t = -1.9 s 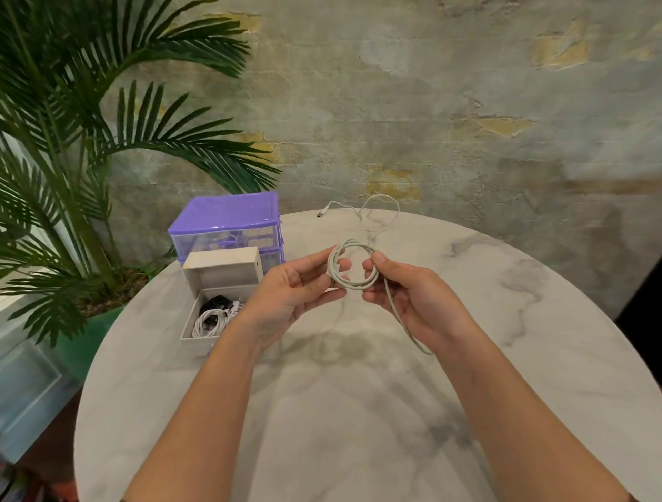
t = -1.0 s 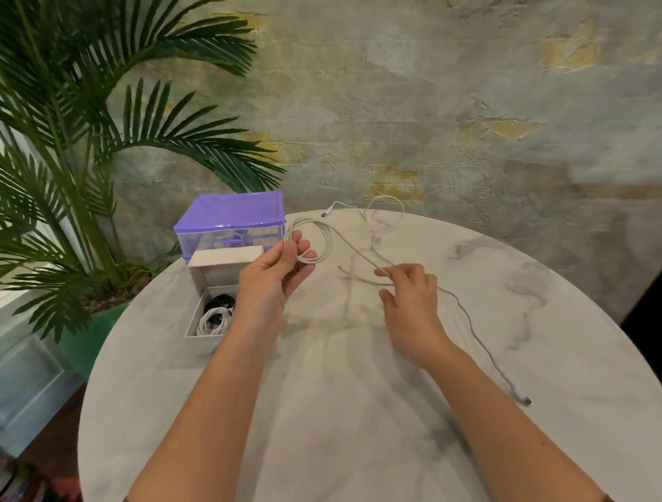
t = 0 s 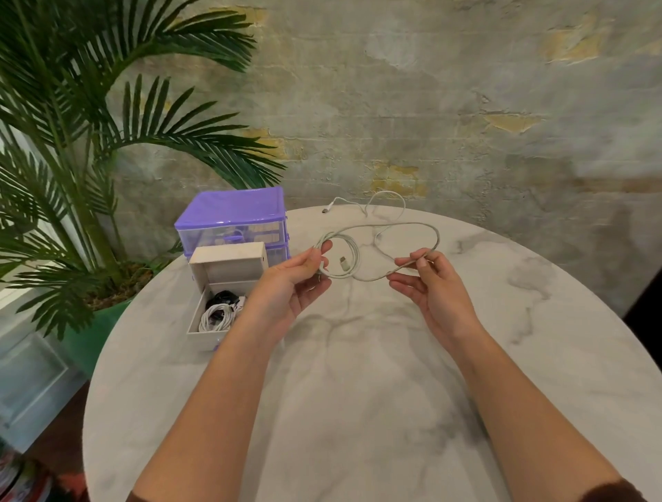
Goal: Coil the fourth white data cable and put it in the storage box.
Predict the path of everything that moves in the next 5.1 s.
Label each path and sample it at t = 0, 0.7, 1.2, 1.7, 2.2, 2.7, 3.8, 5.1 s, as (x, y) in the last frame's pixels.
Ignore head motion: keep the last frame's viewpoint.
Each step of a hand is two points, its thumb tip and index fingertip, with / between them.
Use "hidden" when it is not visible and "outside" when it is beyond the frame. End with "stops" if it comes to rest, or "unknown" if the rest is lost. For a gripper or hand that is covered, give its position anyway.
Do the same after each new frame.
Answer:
thick off-white data cable: (340, 255) (355, 266) (305, 227) (307, 216) (352, 246) (359, 257) (322, 256) (357, 285)
left hand: (322, 253)/(333, 247) (341, 264)/(347, 254) (288, 234)/(293, 223) (294, 227)/(297, 213) (337, 249)/(343, 240) (353, 263)/(351, 254) (306, 252)/(308, 247) (348, 260)/(351, 268)
right hand: (420, 258)/(411, 258) (353, 292)/(352, 275) (382, 321)/(375, 311) (379, 319)/(378, 308) (371, 258)/(363, 255) (386, 251)/(370, 251) (369, 314)/(362, 310) (361, 293)/(361, 263)

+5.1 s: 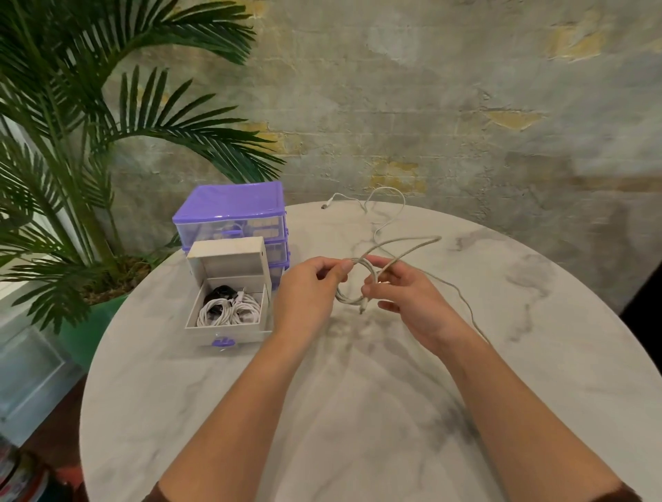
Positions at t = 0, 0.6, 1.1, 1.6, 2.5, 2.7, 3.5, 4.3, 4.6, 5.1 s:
thick off-white data cable: (357, 281) (337, 266) (309, 229) (328, 239) (334, 267) (350, 277) (331, 261) (363, 266) (365, 263) (364, 259)
left hand: (349, 256)/(351, 263) (319, 249)/(329, 256) (287, 222)/(298, 223) (311, 240)/(325, 233) (325, 245)/(325, 264) (333, 258)/(350, 262) (318, 242)/(324, 237) (344, 261)/(344, 253) (345, 261)/(346, 252) (347, 267)/(355, 259)
right hand: (361, 289)/(361, 259) (360, 319)/(355, 300) (408, 314)/(392, 307) (362, 289)/(361, 284) (363, 271)/(371, 285) (372, 260)/(376, 271) (375, 279)/(368, 276) (388, 256)/(374, 249) (389, 253)/(369, 254) (354, 283)/(351, 271)

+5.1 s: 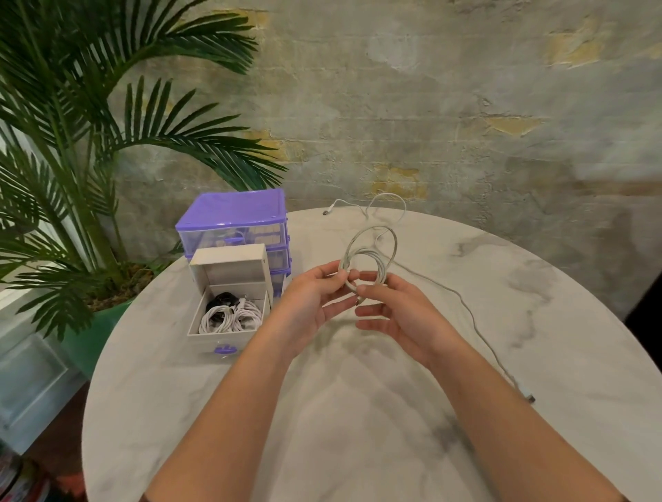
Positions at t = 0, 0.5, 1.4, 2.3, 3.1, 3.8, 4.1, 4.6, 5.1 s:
thick off-white data cable: (365, 266) (352, 264) (345, 266) (344, 268) (352, 292) (350, 284) (356, 285) (350, 285) (336, 274)
left hand: (348, 274)/(356, 266) (337, 259)/(347, 257) (328, 258)/(340, 257) (327, 254)/(343, 259) (346, 271)/(348, 263) (340, 265)/(343, 257) (342, 273)/(352, 276) (342, 255)/(345, 282) (329, 247)/(332, 268)
right hand: (355, 289)/(352, 277) (350, 306)/(344, 288) (357, 284)/(360, 290) (369, 296)/(361, 297) (382, 275)/(374, 274) (356, 284)/(347, 276) (359, 293)/(368, 263) (354, 298)/(368, 264) (351, 315)/(347, 297)

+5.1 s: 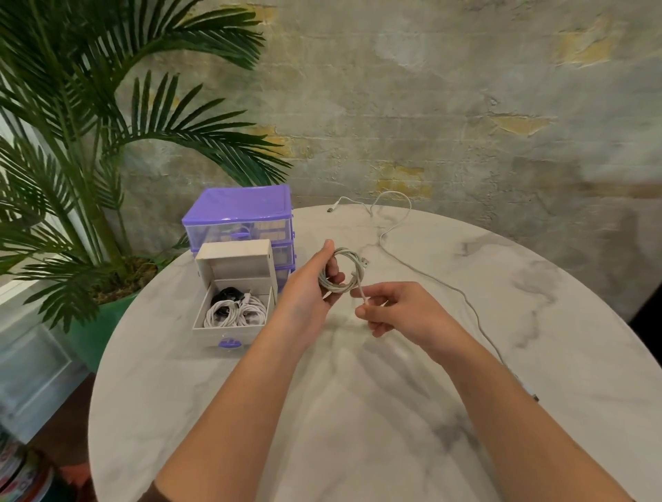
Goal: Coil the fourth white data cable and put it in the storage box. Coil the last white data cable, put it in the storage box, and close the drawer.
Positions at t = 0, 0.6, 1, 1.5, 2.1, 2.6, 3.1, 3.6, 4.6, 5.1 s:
thick off-white data cable: (341, 270) (350, 284) (350, 279) (345, 275) (275, 284) (234, 293) (233, 305) (233, 307) (242, 305) (242, 305)
left hand: (335, 244)/(337, 264) (331, 261)/(350, 277) (329, 254)/(348, 273) (325, 253)/(345, 268) (254, 262)/(263, 266) (215, 303)/(213, 295) (211, 300)/(220, 284) (233, 303)/(225, 281) (235, 274)/(235, 273) (368, 276)/(371, 272)
right hand: (356, 312)/(352, 294) (370, 287)/(373, 283) (370, 286)/(365, 281) (367, 278)/(361, 273) (301, 285)/(297, 276) (254, 282)/(252, 284) (251, 285)/(254, 289) (265, 295)/(261, 287) (298, 291)/(301, 293) (422, 284)/(416, 269)

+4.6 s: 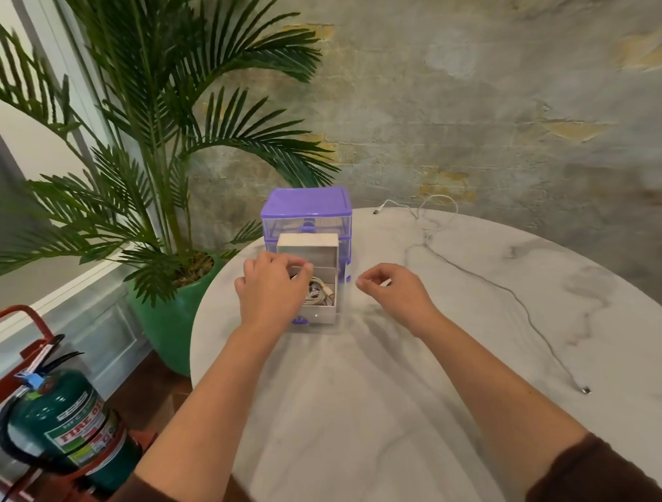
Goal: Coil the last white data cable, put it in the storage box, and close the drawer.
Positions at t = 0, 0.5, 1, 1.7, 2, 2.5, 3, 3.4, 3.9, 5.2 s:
thin white data cable: (425, 244) (432, 248) (433, 263) (470, 256) (467, 240) (430, 246) (447, 237) (438, 234) (467, 225) (392, 284)
left hand: (307, 261)/(305, 260) (422, 270)/(424, 267) (450, 284)/(445, 266) (463, 259)/(463, 271) (427, 278)/(430, 294) (413, 233)/(426, 258) (369, 226)/(385, 219) (413, 238)/(431, 233) (389, 228)/(405, 235) (372, 220)/(388, 210)
right hand: (360, 279)/(361, 281) (471, 282)/(464, 268) (492, 284)/(482, 276) (478, 256)/(474, 264) (544, 217)/(535, 226) (451, 265)/(449, 245) (486, 258)/(474, 269) (447, 251)/(447, 235) (507, 236)/(490, 242) (399, 282)/(417, 309)

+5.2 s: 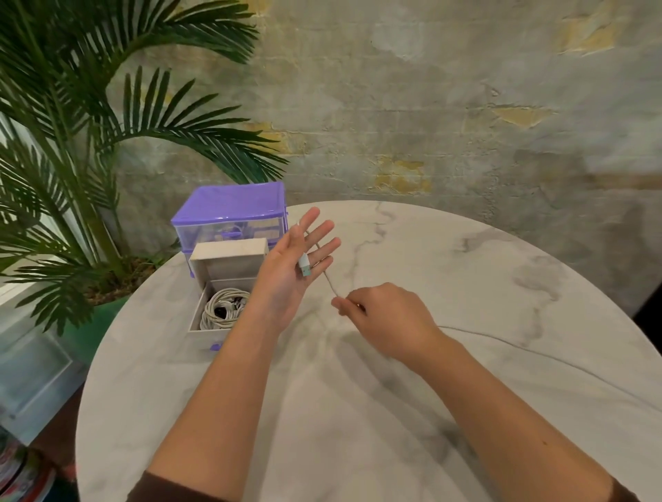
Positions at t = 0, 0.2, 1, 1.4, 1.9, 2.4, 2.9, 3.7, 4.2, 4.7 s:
thin white data cable: (335, 291) (344, 288) (368, 258) (316, 259) (321, 280) (361, 283) (309, 261) (343, 291) (350, 284) (342, 275)
left hand: (301, 223)/(320, 210) (317, 237)/(336, 230) (350, 241)/(382, 255) (294, 226)/(320, 215) (322, 250)/(341, 260) (357, 251)/(389, 275) (294, 231)/(304, 228) (346, 260)/(367, 273) (346, 255)/(340, 278) (329, 242)/(341, 258)
right hand: (336, 294)/(359, 321) (353, 270)/(386, 300) (402, 232)/(394, 251) (336, 286)/(351, 310) (380, 270)/(387, 286) (392, 232)/(398, 254) (349, 288)/(348, 305) (362, 267)/(374, 290) (379, 260)/(361, 264) (352, 265)/(351, 291)

